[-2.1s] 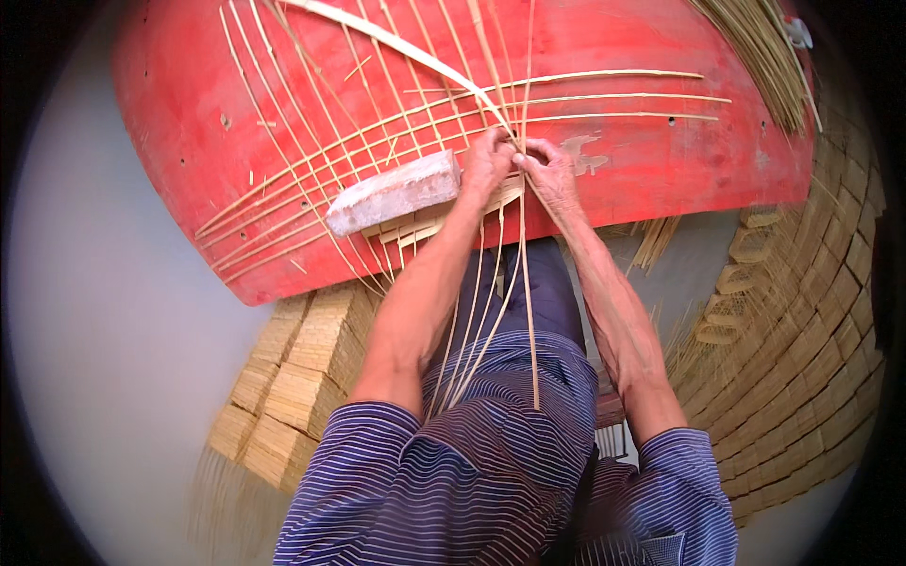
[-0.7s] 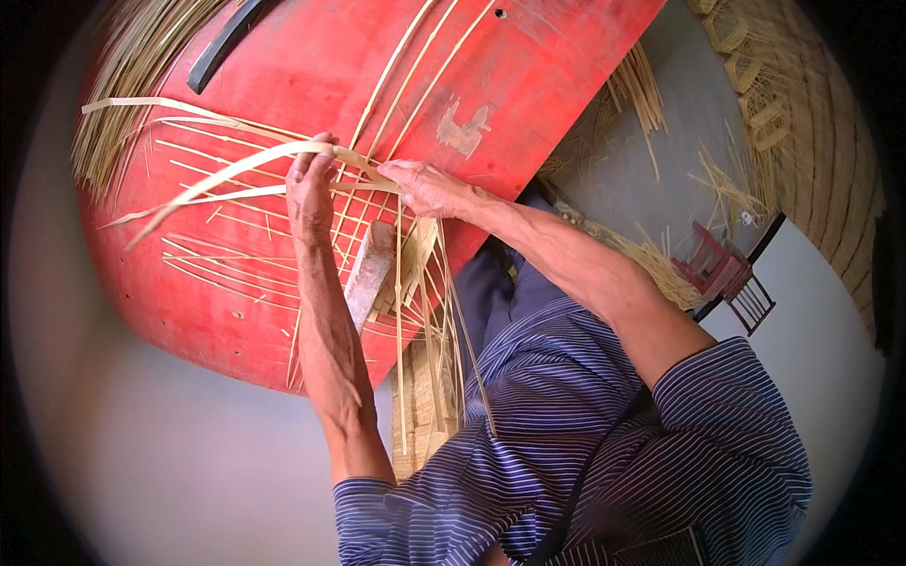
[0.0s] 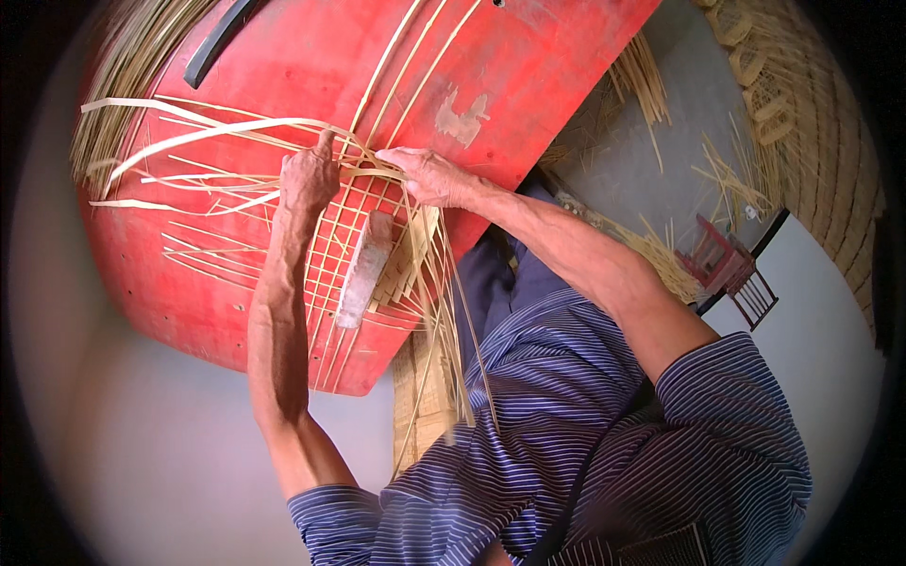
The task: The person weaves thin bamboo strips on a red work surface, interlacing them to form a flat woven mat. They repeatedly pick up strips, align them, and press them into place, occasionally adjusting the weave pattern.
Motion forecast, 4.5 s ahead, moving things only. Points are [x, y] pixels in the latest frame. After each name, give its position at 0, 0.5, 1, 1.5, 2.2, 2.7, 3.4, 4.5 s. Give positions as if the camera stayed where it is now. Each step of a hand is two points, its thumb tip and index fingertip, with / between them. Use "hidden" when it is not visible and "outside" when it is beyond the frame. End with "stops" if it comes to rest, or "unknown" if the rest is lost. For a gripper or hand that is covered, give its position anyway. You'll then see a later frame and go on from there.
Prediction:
partly woven bamboo mat: [347, 219] [352, 213] [356, 208] [351, 201] [349, 201] [352, 199] [325, 241] [358, 221]
left hand: [329, 161]/[327, 143] [344, 146]/[345, 134] [335, 127]/[339, 117] [330, 135]/[339, 113] [322, 137]/[319, 127] [308, 137]/[303, 130] [367, 181]/[381, 170] [404, 154]/[392, 143]
right hand: [408, 177]/[378, 153] [404, 178]/[374, 163] [409, 121]/[402, 111] [353, 136]/[349, 120] [357, 138]/[349, 119] [354, 133]/[351, 120] [354, 126]/[361, 123] [395, 135]/[395, 136]

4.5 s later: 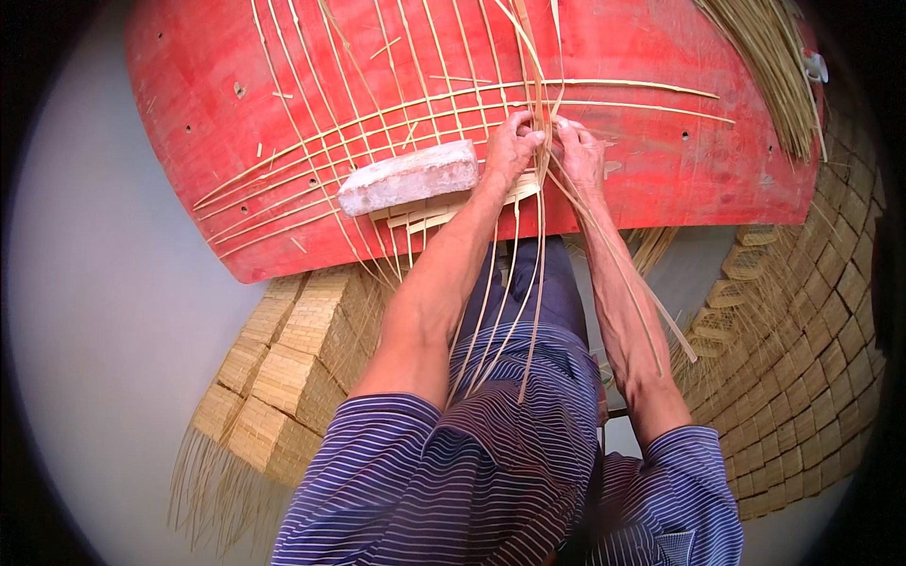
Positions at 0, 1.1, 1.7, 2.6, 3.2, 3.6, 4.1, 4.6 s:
partly woven bamboo mat: [446, 134] [436, 128] [481, 120] [424, 115] [437, 116] [440, 120] [460, 130] [452, 104]
left hand: [542, 135]/[533, 118] [535, 64]/[516, 58] [509, 70]/[512, 65] [494, 40]/[496, 31] [516, 47]/[518, 31] [537, 45]/[521, 26] [510, 109]/[516, 121] outside
right hand: [563, 121]/[553, 120] [535, 134]/[539, 117] [532, 137]/[533, 120] [494, 125]/[493, 114] [530, 64]/[524, 70] [508, 87]/[513, 80] [515, 111]/[518, 99] [622, 292]/[618, 284]

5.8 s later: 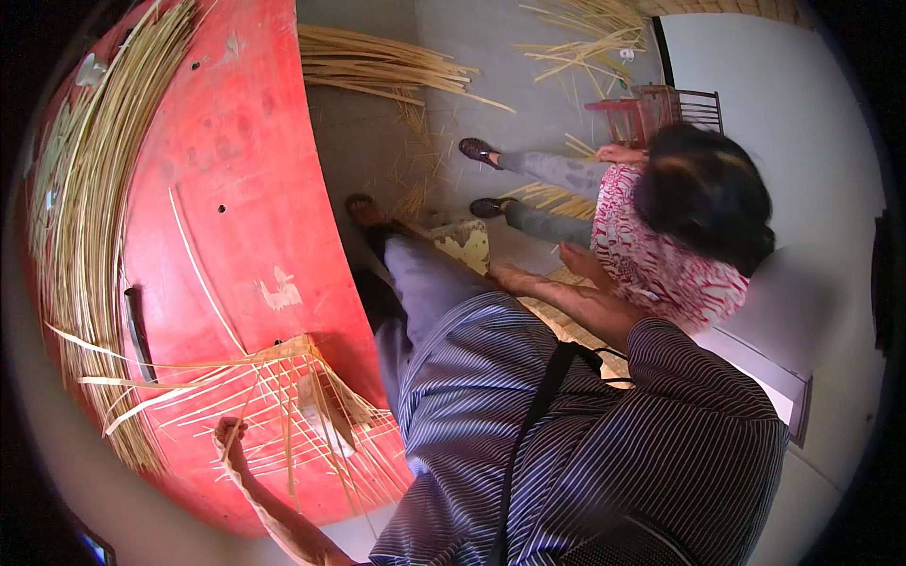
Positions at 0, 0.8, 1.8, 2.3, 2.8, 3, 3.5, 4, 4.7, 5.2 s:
partly woven bamboo mat: [276, 393] [276, 393] [276, 393] [276, 393] [276, 393] [276, 393] [276, 393] [276, 393] [290, 380] [288, 380]
left hand: [233, 419]/[239, 420] [246, 415]/[246, 409] [126, 459]/[115, 447] unknown
right hand: [493, 286]/[493, 287] [491, 276]/[495, 279] [396, 117]/[386, 103] outside unknown

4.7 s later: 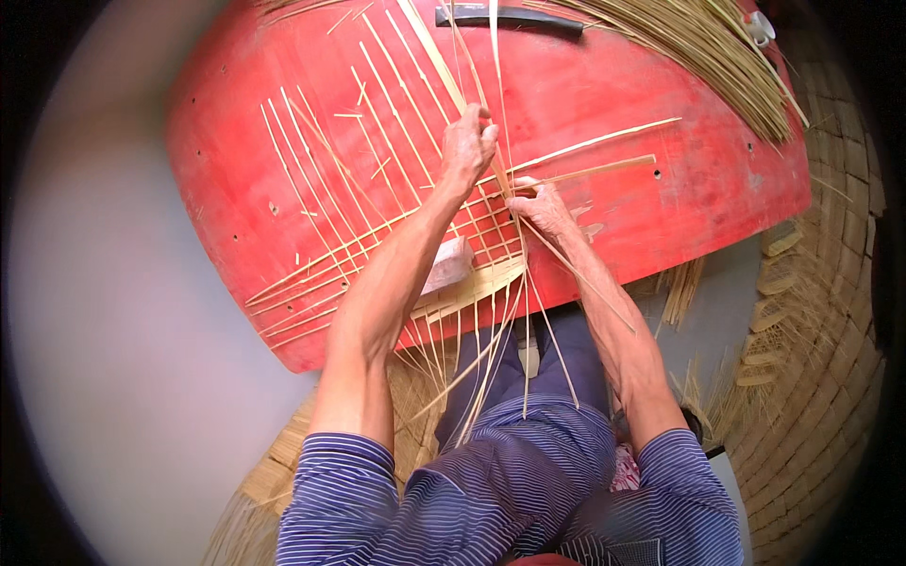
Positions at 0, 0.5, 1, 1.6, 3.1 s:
partly woven bamboo mat: [460, 224] [456, 218] [438, 212] [431, 213] [421, 226]
left hand: [491, 126]/[486, 117] [485, 131]/[483, 126] [471, 117]/[471, 124] [463, 144]/[470, 132] [484, 110]/[461, 97]
right hand: [508, 200]/[508, 184] [506, 200]/[504, 191] [499, 202]/[500, 194] [504, 198]/[500, 173] [483, 154]/[488, 149]

